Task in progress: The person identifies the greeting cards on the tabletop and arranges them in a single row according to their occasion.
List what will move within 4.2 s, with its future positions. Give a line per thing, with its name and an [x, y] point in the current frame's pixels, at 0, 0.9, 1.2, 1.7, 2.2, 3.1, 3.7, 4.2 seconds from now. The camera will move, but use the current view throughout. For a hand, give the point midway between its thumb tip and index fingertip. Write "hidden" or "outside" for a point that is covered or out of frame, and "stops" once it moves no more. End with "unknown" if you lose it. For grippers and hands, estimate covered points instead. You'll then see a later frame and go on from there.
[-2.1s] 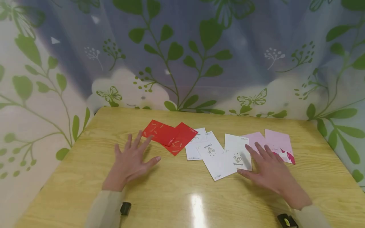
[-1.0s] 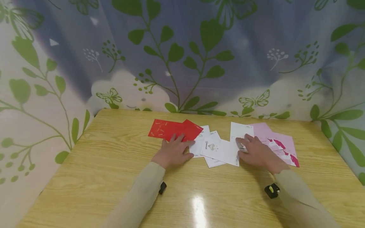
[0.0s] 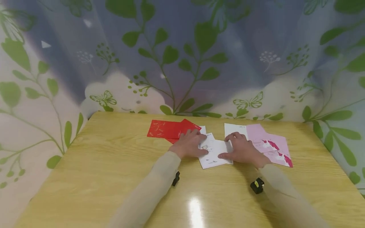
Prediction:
white diamond greeting card: [216, 149] [217, 135] [212, 127] [194, 139] [176, 149] [131, 165] [101, 168] [91, 170]
left hand: [206, 142] [207, 128] [200, 124] [182, 138] [166, 149] [124, 166] [96, 168] [84, 170]
right hand: [221, 146] [226, 127] [229, 125] [211, 134] [194, 139] [150, 148] [124, 150] [113, 151]

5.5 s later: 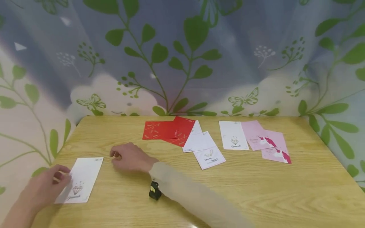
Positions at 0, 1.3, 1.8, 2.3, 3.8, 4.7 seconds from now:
left hand: [77, 171] [134, 145] [154, 142] [181, 142] [204, 137] [208, 140]
right hand: [116, 156] [176, 132] [201, 129] [227, 127] [237, 120] [233, 121]

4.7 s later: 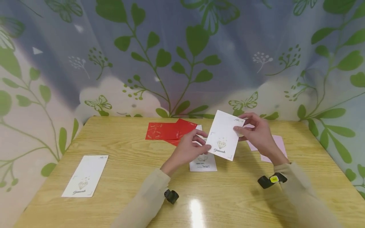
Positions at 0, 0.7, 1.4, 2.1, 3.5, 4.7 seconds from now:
white diamond greeting card: [225, 135] [201, 142] [177, 149] [164, 156] [129, 168] [114, 174]
left hand: [208, 141] [187, 148] [164, 155] [151, 160] [120, 170] [106, 173]
right hand: [233, 123] [215, 129] [193, 136] [180, 142] [147, 152] [132, 156]

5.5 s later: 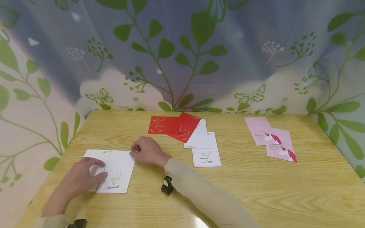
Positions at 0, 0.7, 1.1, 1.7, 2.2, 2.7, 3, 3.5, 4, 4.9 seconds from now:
red card with gold pattern: [165, 125] [165, 125] [165, 125] [166, 125] [167, 127] [169, 130] [171, 129] [175, 129] [173, 140] [161, 165]
left hand: [110, 167] [123, 148] [138, 137] [157, 124] [159, 126] [161, 126] [161, 125] [163, 130] [162, 126] [153, 143]
right hand: [135, 150] [150, 138] [172, 126] [180, 130] [181, 130] [186, 129] [187, 125] [187, 119] [184, 124] [170, 144]

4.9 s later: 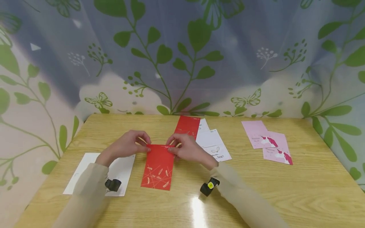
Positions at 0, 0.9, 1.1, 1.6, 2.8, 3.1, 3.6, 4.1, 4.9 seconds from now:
red card with gold pattern: [159, 167] [148, 173] stops
red card with gold pattern: [188, 127] [188, 127] [188, 127] [188, 127] [188, 127] [188, 127] [188, 127] [190, 140] [189, 140]
white heart greeting card: [215, 146] [215, 146] [215, 146] [215, 146] [215, 146] [215, 146] [215, 146] [229, 150] [230, 141]
white heart greeting card: [202, 134] [202, 134] [202, 134] [202, 134] [202, 134] [202, 134] [202, 134] [210, 132] [210, 129]
left hand: [152, 146] [143, 154] [142, 154] [142, 155] [143, 155] [145, 153] [164, 137] [178, 146] [180, 132]
right hand: [168, 147] [159, 153] [158, 154] [158, 154] [159, 154] [161, 151] [192, 134] [212, 137] [197, 129]

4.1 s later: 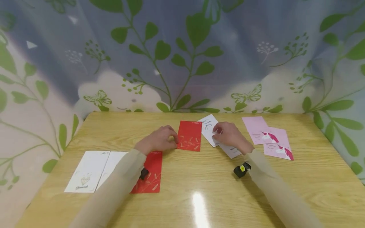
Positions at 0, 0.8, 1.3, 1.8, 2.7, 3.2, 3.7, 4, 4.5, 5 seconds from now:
red card with gold pattern: [189, 136] [190, 138] [190, 140] [190, 146] [183, 163] [177, 170] stops
white heart greeting card: [230, 146] [231, 137] stops
left hand: [178, 143] [180, 129] [179, 127] [179, 130] [172, 144] [167, 149] stops
right hand: [212, 134] [197, 126] [199, 124] [198, 128] [192, 143] [187, 150] [185, 150] stops

